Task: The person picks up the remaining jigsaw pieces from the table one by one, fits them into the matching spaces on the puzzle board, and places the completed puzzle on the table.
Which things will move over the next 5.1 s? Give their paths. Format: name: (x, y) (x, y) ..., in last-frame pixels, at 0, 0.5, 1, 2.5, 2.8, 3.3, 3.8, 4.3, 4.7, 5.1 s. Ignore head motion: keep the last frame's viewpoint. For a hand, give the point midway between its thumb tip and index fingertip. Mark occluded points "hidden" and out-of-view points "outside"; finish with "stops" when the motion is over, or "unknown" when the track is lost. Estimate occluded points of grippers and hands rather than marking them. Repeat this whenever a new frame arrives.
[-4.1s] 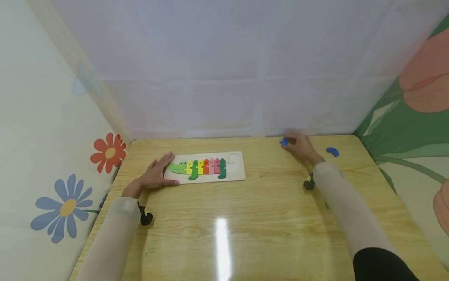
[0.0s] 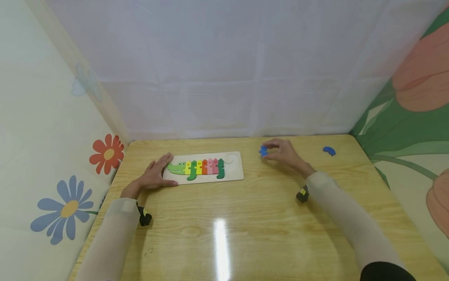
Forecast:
blue crocodile body puzzle piece: (264, 151) (258, 153) (254, 154) (240, 161) (238, 162) (235, 164) (231, 164) (230, 165) stops
right hand: (256, 152) (251, 153) (246, 156) (232, 163) (230, 164) (226, 165) (223, 165) (220, 166) stops

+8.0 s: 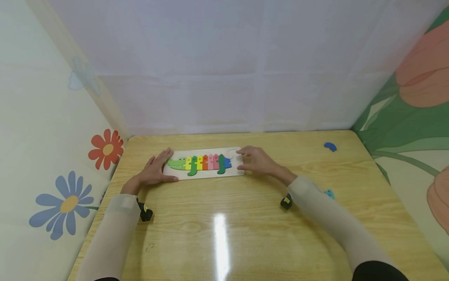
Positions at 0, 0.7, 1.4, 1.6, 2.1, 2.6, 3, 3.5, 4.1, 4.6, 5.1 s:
right hand: (230, 160) (242, 163) (259, 164) (264, 165) (276, 167) (288, 170) (297, 175) (308, 182) (317, 191) (319, 197) (318, 198)

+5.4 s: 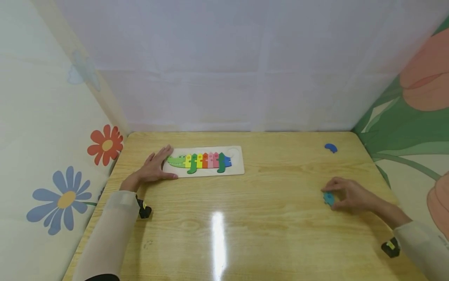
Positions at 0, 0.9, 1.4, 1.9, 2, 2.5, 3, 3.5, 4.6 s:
turquoise puzzle piece: (329, 198) (329, 198) (328, 197) (325, 193) (323, 192) (318, 189) (312, 183) (307, 179) (293, 175)
right hand: (319, 201) (318, 201) (317, 199) (314, 195) (313, 195) (307, 191) (303, 185) (296, 180) (283, 176)

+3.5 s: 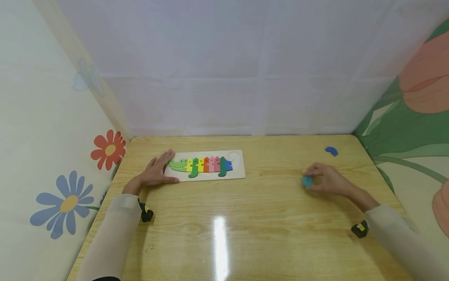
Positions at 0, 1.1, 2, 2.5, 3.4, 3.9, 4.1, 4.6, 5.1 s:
turquoise puzzle piece: (307, 182) (294, 178) (282, 175) (274, 173) (262, 170) (256, 168) (255, 167) (251, 164) (245, 164)
right hand: (297, 183) (284, 179) (273, 176) (264, 175) (252, 172) (246, 169) (245, 168) (240, 167) (235, 166)

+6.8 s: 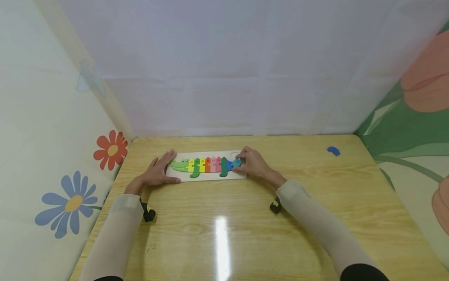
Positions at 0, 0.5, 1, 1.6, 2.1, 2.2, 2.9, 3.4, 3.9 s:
right hand: (227, 165) (227, 164) (227, 165) (227, 165) (227, 165) (227, 165) (232, 163) (239, 163) (247, 164)

